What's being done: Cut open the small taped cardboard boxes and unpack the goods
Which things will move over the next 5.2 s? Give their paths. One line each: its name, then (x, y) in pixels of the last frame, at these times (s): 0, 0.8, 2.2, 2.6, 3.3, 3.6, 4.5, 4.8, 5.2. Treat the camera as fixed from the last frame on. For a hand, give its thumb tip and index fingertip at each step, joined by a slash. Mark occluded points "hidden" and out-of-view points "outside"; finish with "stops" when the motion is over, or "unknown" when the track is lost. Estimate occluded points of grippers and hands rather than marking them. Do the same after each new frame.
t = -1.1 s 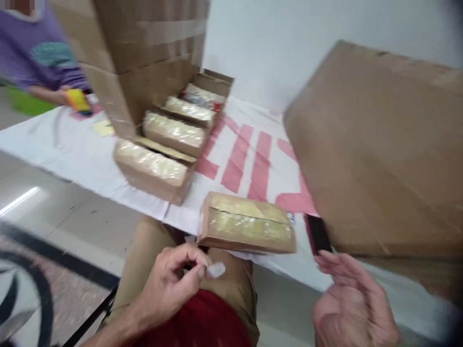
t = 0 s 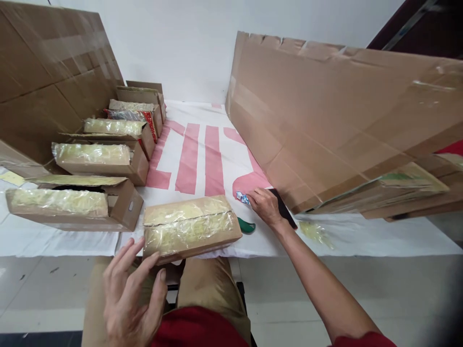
small taped cardboard box (tissue pack box): (192, 229) (192, 229) (211, 225) (214, 222) (216, 223) (225, 220) (188, 230) stops
small white sticker label: hidden hidden (154, 232) (157, 228) (158, 226) (149, 237) (200, 303) (263, 258) (252, 204)
left hand: (158, 270)/(159, 259) (127, 285)/(127, 270) (151, 242)/(158, 237) (154, 235)/(162, 236) (153, 236)/(161, 236) (142, 242)/(145, 243) (192, 300)/(194, 317) (195, 293)/(201, 308) (173, 282)/(177, 289)
right hand: (247, 194)/(245, 198) (252, 206)/(249, 204) (228, 242)/(240, 237) (232, 243)/(245, 236) (232, 244)/(245, 239) (228, 242)/(242, 236) (205, 303)/(202, 304) (251, 250)/(249, 255) (255, 202)/(252, 205)

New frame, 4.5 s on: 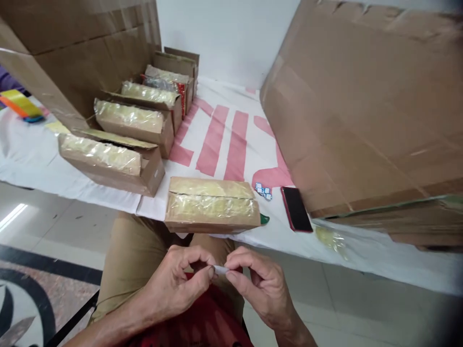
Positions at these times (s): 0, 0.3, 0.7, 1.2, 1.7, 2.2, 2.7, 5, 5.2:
small taped cardboard box (tissue pack box): (213, 205) (213, 205) (213, 205) (213, 205) (213, 205) (224, 198) (223, 203) hidden (202, 194)
small white sticker label: (221, 270) (286, 248) (274, 198) hidden hidden hidden hidden hidden hidden
left hand: (213, 265)/(213, 280) (215, 261)/(219, 275) (194, 247)/(195, 254) (190, 245)/(189, 250) (169, 240)/(168, 243) (183, 218)/(179, 195) (171, 216)/(169, 192) (164, 160)/(152, 149) (160, 191)/(158, 171)
right hand: (225, 271)/(224, 271) (273, 239)/(270, 243) (278, 196)/(273, 199) (266, 189)/(262, 192) (274, 191)/(267, 188) unknown

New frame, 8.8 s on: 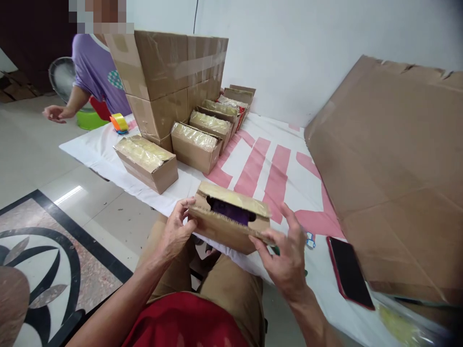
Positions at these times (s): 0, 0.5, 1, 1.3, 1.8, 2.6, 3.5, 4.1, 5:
small taped cardboard box (tissue pack box): (230, 218) (229, 224) (233, 221) (228, 220) (225, 207) (225, 203) (227, 209) (227, 230) (227, 230)
small taped cardboard box (white pouch box): (146, 163) (146, 163) (146, 163) (146, 163) (146, 163) (134, 149) (136, 153) stops
purple tissue pack: (231, 211) (231, 211) (231, 211) (231, 211) (231, 211) (219, 205) (230, 201) (241, 204) (205, 142)
left hand: (200, 219)/(195, 205) (197, 217)/(194, 215) (194, 216)/(196, 216) (195, 217)/(197, 217) (193, 216)/(201, 219) (167, 174)/(164, 163) (189, 220)/(205, 220) (225, 191)/(215, 157) (189, 151)/(186, 116)
right hand: (255, 236)/(259, 235) (259, 252)/(278, 224) (260, 246)/(263, 223) (261, 227)/(247, 224) (237, 199)/(232, 183) (232, 209)/(227, 204) (244, 191)/(242, 196) (250, 175)/(243, 177) (247, 169)/(270, 114)

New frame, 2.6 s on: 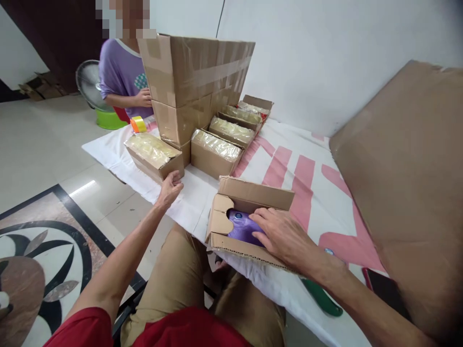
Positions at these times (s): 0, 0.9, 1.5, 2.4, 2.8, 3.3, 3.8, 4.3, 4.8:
small taped cardboard box (tissue pack box): (250, 224) (259, 236) (294, 297) (294, 297) (258, 229) (266, 227) (262, 228) (261, 232) (201, 188)
purple tissue pack: (246, 227) (271, 236) hidden (311, 206) (200, 186) (204, 173) (212, 168) stops
left hand: (185, 184)/(182, 172) (212, 242)/(230, 244) (277, 233)/(251, 178) (235, 180)/(226, 134) (191, 185)/(183, 170) (200, 184)/(188, 169) (208, 210)/(205, 190) (227, 219)/(220, 198) (173, 191)/(165, 181)
right hand: (257, 230)/(250, 223) (276, 214)/(271, 220) (311, 215)/(295, 212) (309, 209)/(337, 139) (280, 198)/(269, 188) (291, 201)/(287, 188) (315, 264)/(325, 230) (292, 278)/(311, 222) (221, 214)/(244, 176)

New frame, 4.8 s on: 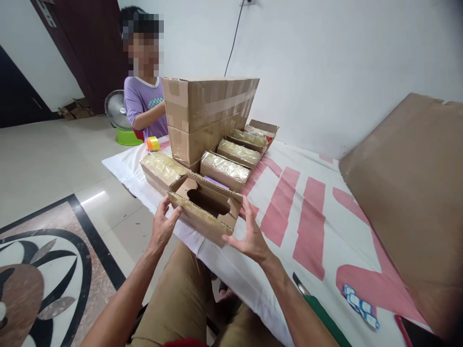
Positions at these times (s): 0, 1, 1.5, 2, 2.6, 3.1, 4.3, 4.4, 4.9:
small taped cardboard box (tissue pack box): (206, 207) (209, 200) (219, 184) (222, 178) stops
small taped cardboard box (white pouch box): (161, 172) (161, 172) (161, 172) (161, 172) (161, 172) (217, 220) (262, 263) (259, 263) (247, 256)
green utility knife: (320, 310) (320, 310) (320, 310) (320, 310) (320, 310) (320, 310) (336, 286) (292, 265) (246, 242)
left hand: (179, 208)/(172, 198) (215, 227)/(196, 209) (227, 202)/(210, 187) (225, 209)/(221, 190) (148, 159)/(141, 155) (188, 216)/(183, 204) (222, 245)/(225, 225) stops
right hand: (225, 235)/(249, 197) (244, 230)/(244, 219) (246, 231)/(244, 220) (244, 229)/(241, 222) (185, 202)/(189, 187) (234, 241)/(240, 224) (335, 295)/(319, 276) (295, 269)/(281, 257) (252, 244)/(248, 247)

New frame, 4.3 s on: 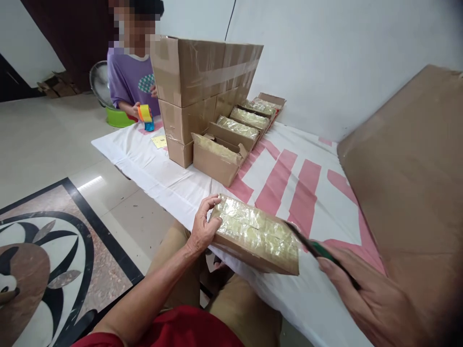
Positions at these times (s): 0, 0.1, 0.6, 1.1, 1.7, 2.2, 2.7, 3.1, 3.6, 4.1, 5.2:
small taped cardboard box (white pouch box): (255, 236) (252, 236) (240, 230) (244, 233) (247, 235) (252, 234) (254, 237) (256, 240) (253, 244) (252, 237) (254, 234)
green utility knife: (322, 254) (283, 236) (239, 218) (241, 218) (234, 214) (271, 231) (353, 273) (303, 283) (311, 293) (324, 308) (324, 308)
left hand: (217, 221)/(220, 202) (217, 221)/(221, 201) (217, 221)/(220, 202) (216, 221)/(219, 202) (216, 222)/(223, 207) (216, 221)/(223, 206) (217, 220)/(224, 206) (218, 225)/(212, 211) (215, 234)/(203, 235) (213, 235)/(204, 238) (208, 236)/(206, 235)
right hand: (320, 261)/(308, 246) (285, 240)/(273, 230) (246, 219)/(242, 222) (247, 221)/(250, 226) (250, 220)/(248, 225) (279, 233)/(287, 247) (350, 272)/(345, 270) (305, 272)/(303, 264) (302, 302)/(291, 293) (268, 231)/(261, 212) (257, 244)/(253, 251)

